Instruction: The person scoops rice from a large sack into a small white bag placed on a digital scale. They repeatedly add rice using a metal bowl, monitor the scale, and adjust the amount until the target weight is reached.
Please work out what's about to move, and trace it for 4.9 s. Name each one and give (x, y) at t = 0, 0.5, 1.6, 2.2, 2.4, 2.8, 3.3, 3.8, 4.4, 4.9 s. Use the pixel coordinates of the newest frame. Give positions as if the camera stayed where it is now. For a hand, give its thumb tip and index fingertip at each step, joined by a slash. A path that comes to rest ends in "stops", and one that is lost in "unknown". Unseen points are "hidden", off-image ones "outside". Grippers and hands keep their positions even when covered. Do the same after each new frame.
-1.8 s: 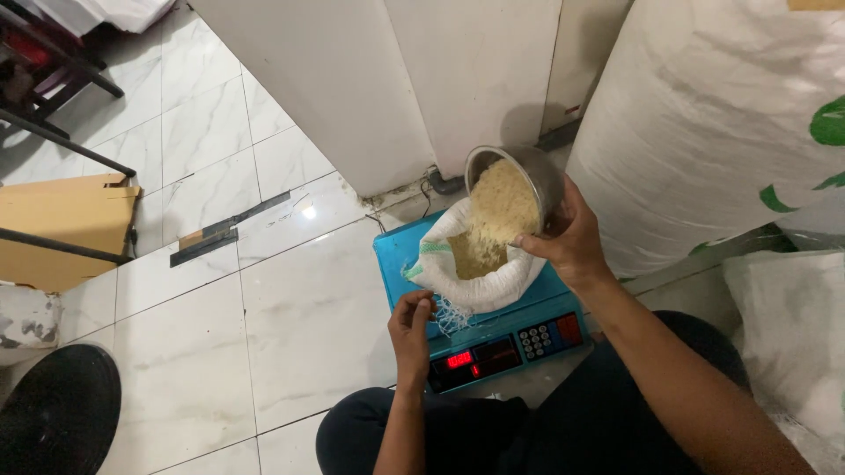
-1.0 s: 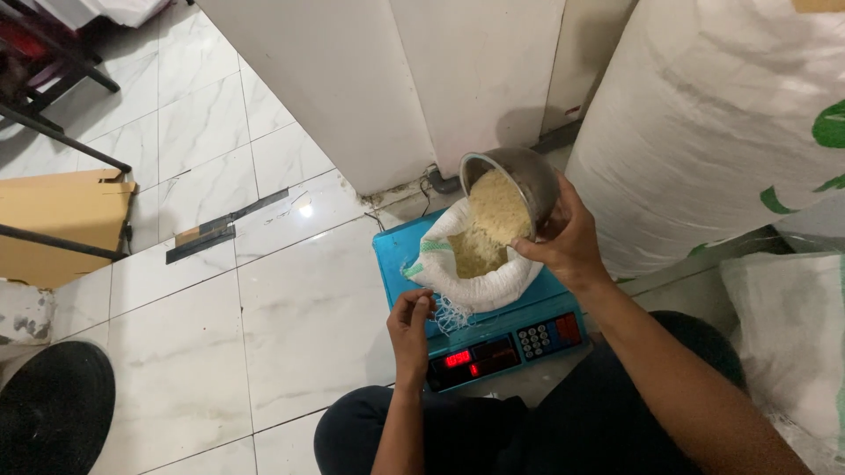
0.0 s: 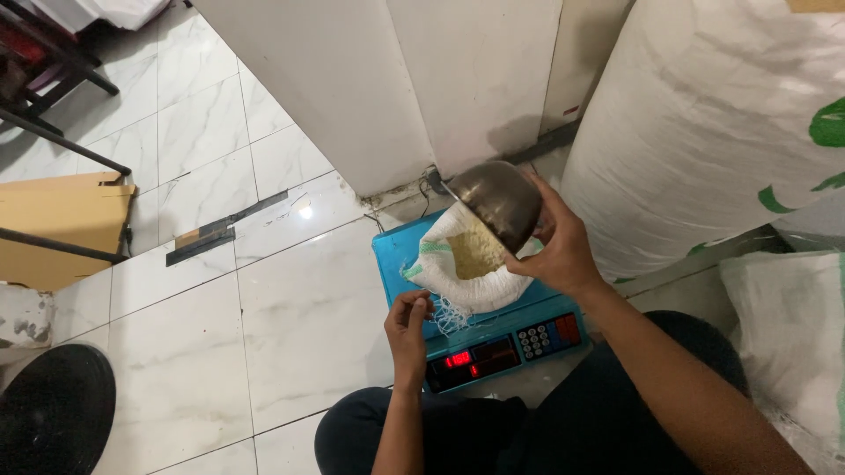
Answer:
metal bowl: (495, 205) (544, 176) (521, 190) outside outside (840, 35) outside outside outside (490, 241)
small white woven bag: (473, 265) (473, 265) (469, 268) (471, 283) stops
left hand: (421, 298)/(429, 294) (426, 259)/(407, 251) (395, 247)/(427, 249) (634, 164)/(627, 88) (840, 72)/outside (735, 138)/(819, 144) (784, 182)/outside (698, 249)/(704, 210) (497, 162)/(468, 103) (453, 244)/(423, 212)
right hand: (502, 259)/(532, 170) (564, 210)/(566, 177) (551, 207)/(529, 201) outside outside outside outside outside (732, 0)/outside (529, 261)/(492, 231)

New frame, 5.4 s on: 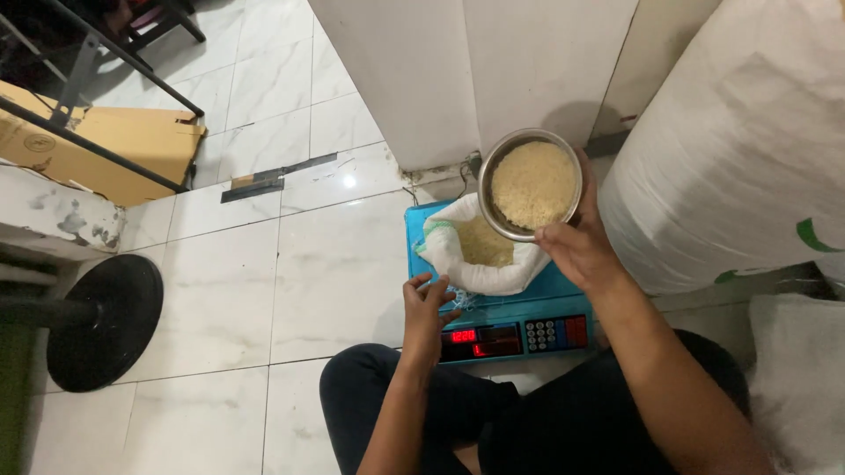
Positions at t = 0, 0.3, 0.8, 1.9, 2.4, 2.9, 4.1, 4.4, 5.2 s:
left hand: (444, 274)/(426, 273) (446, 267)/(437, 264) (432, 263)/(435, 257) (423, 287)/(438, 264) stops
right hand: (536, 235)/(581, 147) (536, 238)/(585, 151) (534, 239)/(584, 152) (530, 240)/(583, 152) (528, 238)/(584, 152) (528, 241)/(578, 155) (517, 240)/(562, 159) (521, 239)/(563, 158) (515, 244)/(552, 163)

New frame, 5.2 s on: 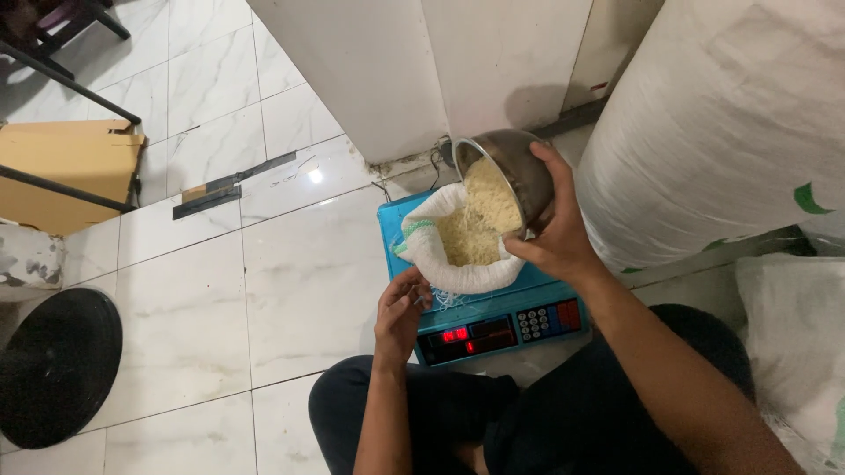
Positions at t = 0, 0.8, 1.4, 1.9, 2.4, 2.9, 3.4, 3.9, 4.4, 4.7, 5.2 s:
metal bowl: (503, 182) (495, 188) (467, 208) (500, 201) (535, 151) outside outside outside outside outside (519, 105)
small white woven bag: (461, 244) (461, 244) (461, 244) (489, 261) (476, 242) (484, 243) stops
left hand: (406, 297)/(419, 266) (404, 297)/(413, 262) (393, 260)/(392, 249) (426, 228)/(426, 235) (402, 218)/(411, 224) (613, 176)/(601, 111) (821, 98)/outside (825, 128)/outside (844, 120)/outside outside (472, 138)/(456, 81)
right hand: (505, 237)/(538, 144) (502, 241)/(523, 150) (483, 251)/(468, 198) (515, 205)/(533, 162) (552, 186)/(543, 182) outside outside outside outside outside (572, 153)/(533, 108)

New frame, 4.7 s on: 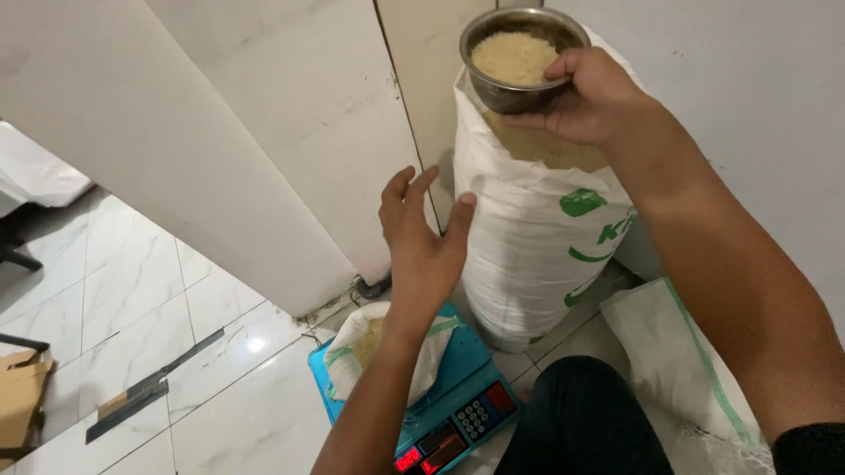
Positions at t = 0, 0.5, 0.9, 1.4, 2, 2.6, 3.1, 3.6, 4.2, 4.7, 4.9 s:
metal bowl: (523, 58) (348, 267) (374, 291) (391, 296) (388, 300) (387, 305) (386, 303) (384, 306) stops
left hand: (464, 198)/(437, 169) (319, 297)/(304, 264) (337, 365)/(318, 346) (360, 409)/(360, 404) (347, 411)/(363, 405) stops
right hand: (549, 82)/(529, 56) (387, 287)/(366, 263) (395, 334)/(407, 256) (410, 340)/(416, 259) (408, 343)/(410, 264) (405, 345)/(409, 268) (405, 342)/(406, 272) (402, 348)/(399, 280) (402, 345)/(399, 277) (399, 345)/(393, 283) (394, 348)/(388, 288)

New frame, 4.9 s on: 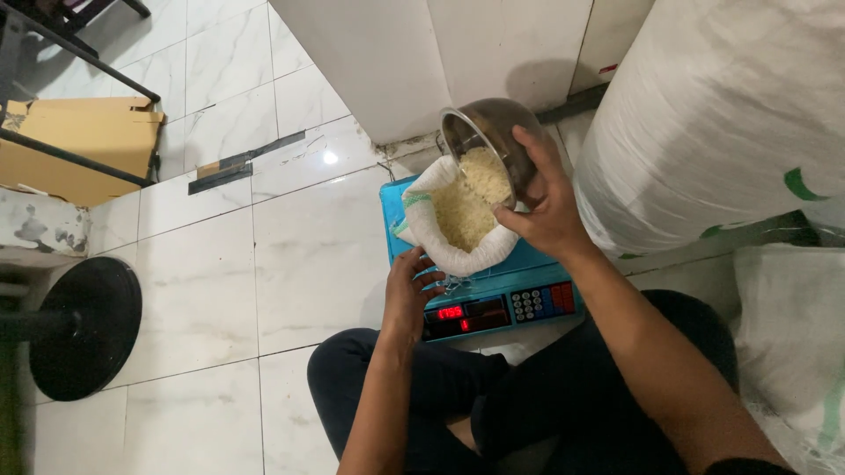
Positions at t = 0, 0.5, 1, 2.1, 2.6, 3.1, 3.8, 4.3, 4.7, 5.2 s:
metal bowl: (492, 152) (466, 168) (530, 129) outside outside outside (493, 150) (492, 157) stops
small white woven bag: (457, 220) (457, 220) (471, 219) (506, 226) (479, 221) (464, 226) stops
left hand: (416, 248)/(428, 247) (424, 239)/(421, 243) (425, 234)/(422, 221) (663, 233)/(761, 170) (477, 285)/(485, 262) (406, 287)/(408, 275) (421, 252)/(413, 247) (435, 247)/(417, 241) (436, 247)/(417, 241) (429, 247)/(413, 243)
right hand: (491, 207)/(514, 131) (481, 207)/(465, 167) (518, 171)/(528, 127) outside outside outside (504, 208)/(535, 111) (502, 210)/(518, 124) (500, 210)/(520, 123) (502, 212)/(511, 129)

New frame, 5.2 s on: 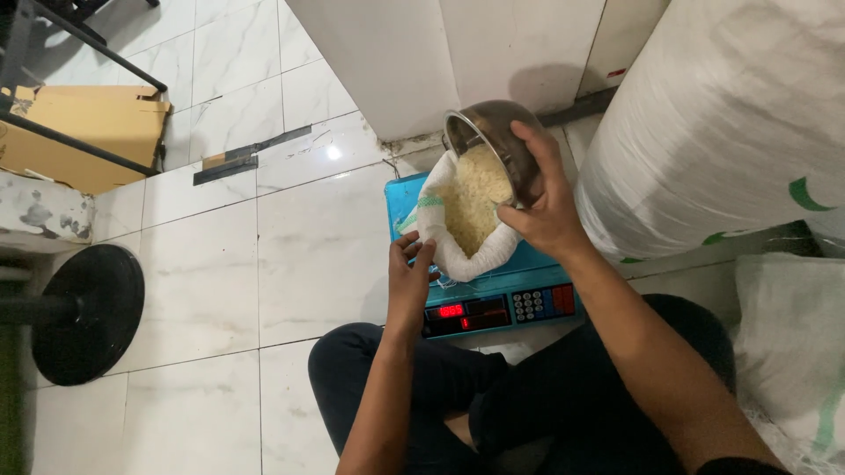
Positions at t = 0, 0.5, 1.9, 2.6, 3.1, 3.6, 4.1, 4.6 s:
metal bowl: (495, 153) (493, 153) (484, 158) (482, 157) (528, 137) outside outside outside
left hand: (432, 239)/(416, 235) (430, 242)/(416, 235) (430, 240)/(415, 235) (443, 214)/(415, 206) (395, 197)/(397, 200) (414, 204)/(418, 201) unknown
right hand: (506, 206)/(517, 124) (503, 203)/(515, 129) (497, 208)/(491, 138) (500, 202)/(482, 153) (532, 190)/(571, 90) unknown

